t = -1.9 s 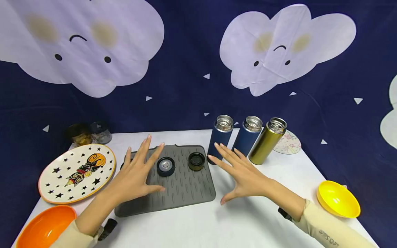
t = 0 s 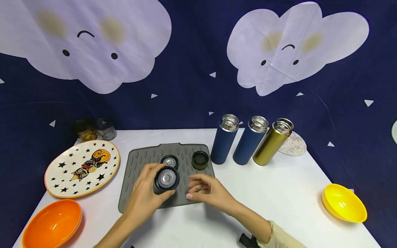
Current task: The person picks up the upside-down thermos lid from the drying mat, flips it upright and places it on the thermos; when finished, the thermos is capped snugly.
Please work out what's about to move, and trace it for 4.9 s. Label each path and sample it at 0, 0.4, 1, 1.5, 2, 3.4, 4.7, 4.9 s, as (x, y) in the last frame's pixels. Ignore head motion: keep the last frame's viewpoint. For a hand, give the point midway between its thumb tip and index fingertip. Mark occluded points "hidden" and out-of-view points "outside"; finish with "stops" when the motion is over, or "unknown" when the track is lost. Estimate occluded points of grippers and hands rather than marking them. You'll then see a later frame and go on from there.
blue lid with steel top: (167, 179) (179, 189) (185, 189) (191, 192) (190, 200) (206, 162) (246, 155) (247, 155)
blue thermos body: (224, 139) (224, 139) (224, 139) (224, 139) (224, 139) (235, 162) (235, 178) (236, 178)
left hand: (170, 178) (181, 189) (186, 191) (189, 190) (197, 201) (213, 163) (253, 156) (250, 150)
right hand: (188, 187) (184, 189) (190, 192) (197, 197) (196, 209) (234, 155) (237, 168) (236, 168)

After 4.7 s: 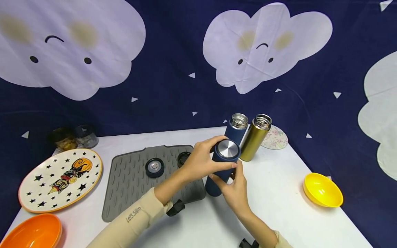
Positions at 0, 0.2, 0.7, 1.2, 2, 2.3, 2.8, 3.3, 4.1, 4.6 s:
blue lid with steel top: (226, 152) (227, 152) (228, 152) (226, 151) (227, 152) (227, 152) (227, 153) (227, 152) (221, 160) (220, 128)
blue thermos body: (218, 176) (219, 175) (219, 175) (219, 175) (220, 176) (219, 176) (220, 175) (219, 176) (216, 178) (214, 147)
left hand: (234, 153) (230, 148) (231, 149) (232, 151) (229, 148) (230, 149) (229, 152) (233, 152) (227, 172) (175, 161)
right hand: (220, 166) (219, 166) (220, 166) (219, 166) (219, 167) (219, 166) (219, 166) (219, 167) (214, 174) (213, 143)

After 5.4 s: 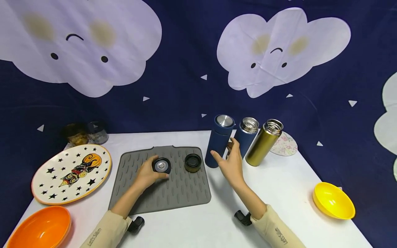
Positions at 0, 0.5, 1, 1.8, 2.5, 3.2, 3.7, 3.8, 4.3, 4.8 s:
blue lid with display top: (161, 166) (165, 170) (179, 186) (186, 190) (191, 193) (191, 200) (190, 200) (189, 198) (190, 198) (204, 184)
blue thermos body: (245, 136) (245, 136) (245, 136) (245, 136) (245, 136) (245, 136) (245, 136) (245, 136) (243, 142) (246, 153)
left hand: (162, 166) (167, 169) (182, 186) (188, 191) (185, 193) (199, 203) (198, 202) (196, 201) (197, 199) (209, 185)
right hand: (222, 144) (207, 168) (186, 187) (192, 193) (197, 200) (197, 213) (216, 175) (231, 157) (243, 138) (244, 149)

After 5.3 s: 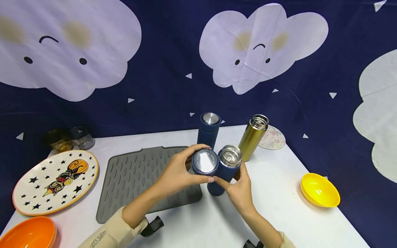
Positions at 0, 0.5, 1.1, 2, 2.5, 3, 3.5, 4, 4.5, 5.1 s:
blue lid with display top: (205, 163) (227, 146) (229, 150) (230, 152) (228, 151) (225, 156) (226, 156) (224, 157) (221, 171) (225, 162)
blue thermos body: (225, 169) (222, 173) (222, 175) (222, 175) (221, 177) (219, 178) (218, 180) (217, 180) (219, 186) (218, 177)
left hand: (212, 164) (233, 147) (236, 151) (232, 147) (233, 151) (230, 156) (232, 158) (230, 158) (227, 181) (222, 166)
right hand: (222, 167) (221, 168) (221, 168) (221, 169) (220, 169) (218, 170) (218, 171) (218, 172) (215, 179) (217, 172)

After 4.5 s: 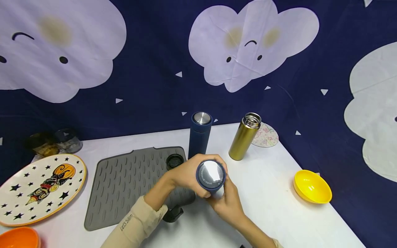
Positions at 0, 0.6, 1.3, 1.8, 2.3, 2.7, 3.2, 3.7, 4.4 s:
blue lid with display top: (211, 175) (217, 164) (227, 120) stops
gold lid with black interior: (174, 162) (174, 162) (174, 162) (174, 163) (169, 172) (172, 190) (174, 193) (177, 191) (171, 200)
blue thermos body: (211, 189) (208, 181) (215, 139) stops
left hand: (219, 183) (214, 168) (168, 161) (177, 162) (175, 172) (178, 190) (181, 195) (176, 192) (184, 201)
right hand: (207, 180) (210, 173) (222, 134) (225, 142) (197, 173) (183, 187) (185, 192) (187, 194) (181, 214)

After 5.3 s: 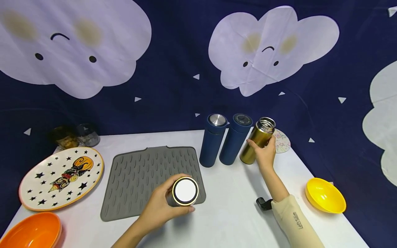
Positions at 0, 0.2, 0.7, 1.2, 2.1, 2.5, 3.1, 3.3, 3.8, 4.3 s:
gold lid with black interior: (185, 192) (191, 185) (205, 164) (229, 150) (235, 151) stops
gold thermos body: (257, 141) (258, 143) (241, 162) (225, 176) stops
left hand: (193, 193) (198, 187) (212, 166) (236, 152) (239, 148) (238, 148) (238, 147) (239, 146) (239, 150) (238, 146)
right hand: (259, 136) (258, 139) (239, 158) (226, 166) stops

